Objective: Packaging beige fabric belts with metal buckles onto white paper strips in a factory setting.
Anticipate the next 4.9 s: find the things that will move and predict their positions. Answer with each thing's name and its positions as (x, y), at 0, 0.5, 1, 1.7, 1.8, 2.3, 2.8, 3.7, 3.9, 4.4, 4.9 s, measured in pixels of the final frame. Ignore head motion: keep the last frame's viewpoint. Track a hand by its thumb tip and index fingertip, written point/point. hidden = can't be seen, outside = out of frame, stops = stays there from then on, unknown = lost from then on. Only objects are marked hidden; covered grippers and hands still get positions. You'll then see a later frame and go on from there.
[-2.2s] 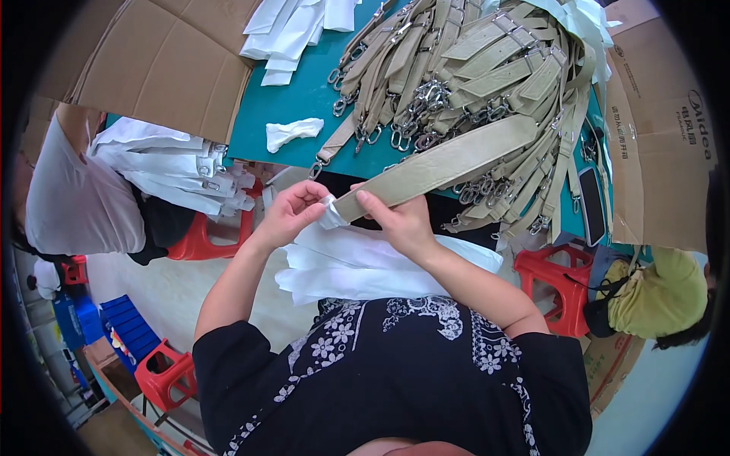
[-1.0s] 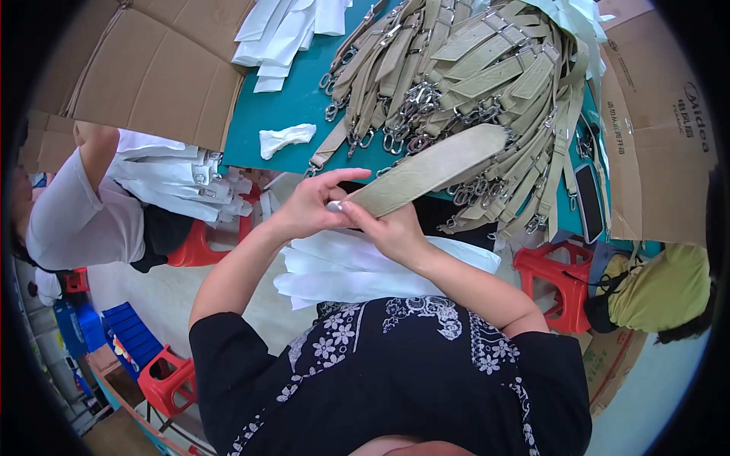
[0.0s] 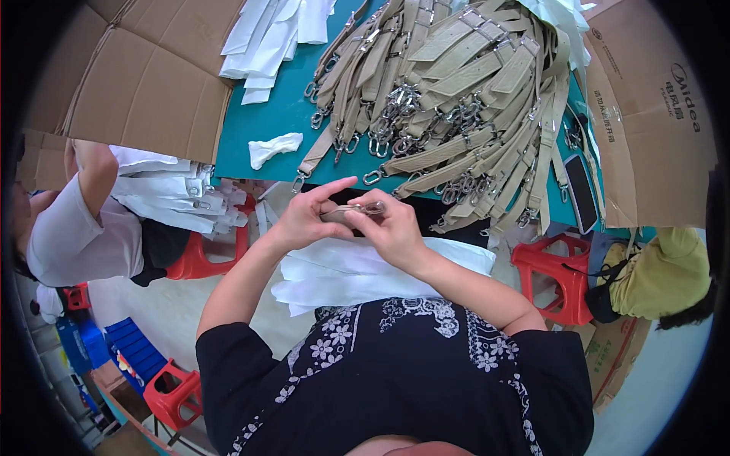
beige belt with metal clasps: (348, 213) (334, 221) (315, 211) (288, 196) (291, 199) hidden hidden hidden hidden hidden hidden
white paper sleeve: (321, 215) (312, 219) (268, 217) (372, 211) (436, 221) (399, 279) (436, 279) (378, 272) (378, 272) hidden hidden
white paper sleeve: hidden hidden hidden hidden hidden (492, 301) (494, 260) (377, 245) (388, 232) (447, 245) (418, 231)
left hand: (346, 234)/(350, 177) (301, 215)/(308, 209) (262, 215)/(267, 209) (288, 249)/(290, 228) (279, 260)/(277, 236) (362, 287)/(354, 270) (430, 272)/(434, 251) (246, 180)/(241, 162) (269, 154)/(263, 149) (466, 226)/(454, 235) (448, 207)/(441, 207)
right hand: (351, 217)/(354, 207) (347, 219)/(351, 209) (276, 226)/(287, 216) (465, 173)/(468, 173) (582, 197)/(579, 196) (550, 294)/(555, 290) (495, 252)/(500, 246) (428, 239)/(430, 233) (441, 218)/(437, 216) (389, 282)/(393, 279) (526, 154)/(525, 160)

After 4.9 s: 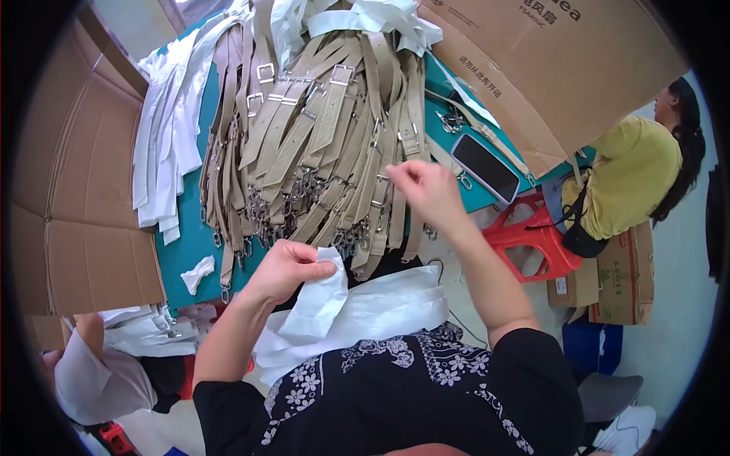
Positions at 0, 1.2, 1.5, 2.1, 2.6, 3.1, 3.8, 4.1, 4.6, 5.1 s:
white paper sleeve: (319, 299) (317, 313) (316, 317) (319, 294) (318, 289) (302, 280) (290, 260) (298, 269) (288, 269) (254, 288)
beige belt with metal clasps: hidden (347, 175) (348, 176) (352, 156) (364, 158) (350, 160) (342, 161) (347, 152) (340, 169) (316, 207)
left hand: (335, 267)/(331, 269) (319, 316)/(319, 307) (330, 321)/(326, 308) (313, 285)/(325, 282) (309, 275)/(324, 267) (289, 271)/(299, 260) (282, 243)/(283, 249) (296, 256)/(295, 255) (284, 252)/(283, 257) (246, 257)/(247, 261)
right hand: (382, 181)/(391, 183) (341, 215)/(332, 209) (341, 222)/(330, 215) (327, 241)/(329, 237) (334, 240)/(331, 245) (331, 219)/(326, 223) (312, 241)/(308, 226) (317, 230)/(310, 226) (311, 231)/(304, 226) (260, 263)/(262, 258)

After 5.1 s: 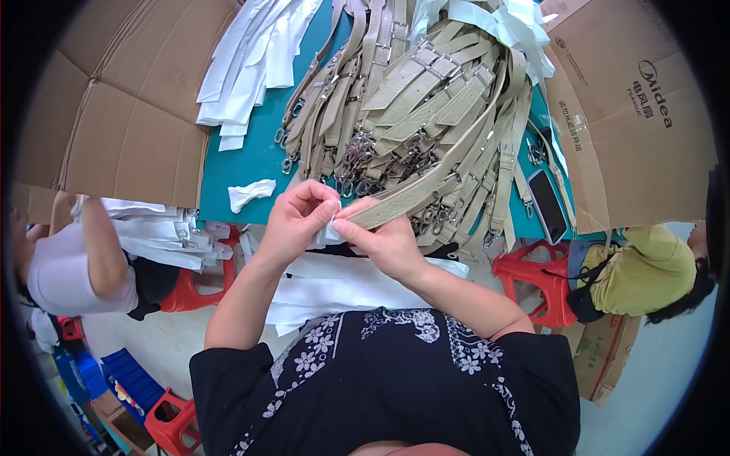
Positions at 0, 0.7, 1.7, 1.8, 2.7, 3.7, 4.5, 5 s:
white paper sleeve: (327, 234) (289, 229) (284, 230) (281, 231) (291, 233) (314, 230) (383, 294) hidden
beige belt with metal clasps: (428, 182) (406, 157) (390, 154) (373, 172) (320, 214) hidden hidden hidden
bundle of white-sleeved belts: (354, 285) (354, 285) (354, 285) (354, 285) (354, 285) (354, 285) (354, 285) (378, 289)
left hand: (332, 200)/(329, 204) (291, 201)/(291, 204) (285, 198)/(288, 202) (282, 196)/(286, 200) (289, 201)/(292, 209) (273, 243)/(291, 229) (326, 309)/(319, 267) (316, 318)/(326, 277)
right hand: (349, 212)/(348, 207) (352, 182)/(340, 171) (401, 137)/(388, 121) (388, 157)/(379, 141) (302, 213)/(298, 192) (365, 183)/(333, 199) (485, 295)/(500, 275) (467, 281)/(440, 290)

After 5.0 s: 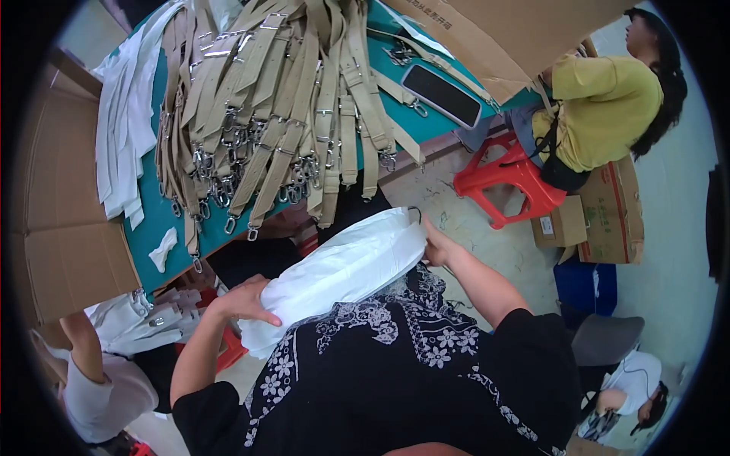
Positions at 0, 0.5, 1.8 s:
bundle of white-sleeved belts: (339, 271) (334, 259) (152, 90)
left hand: (278, 328)/(274, 286) (292, 320)/(280, 276) (119, 290)/(116, 227)
right hand: (419, 216)/(401, 240) (420, 178)/(394, 170) unknown

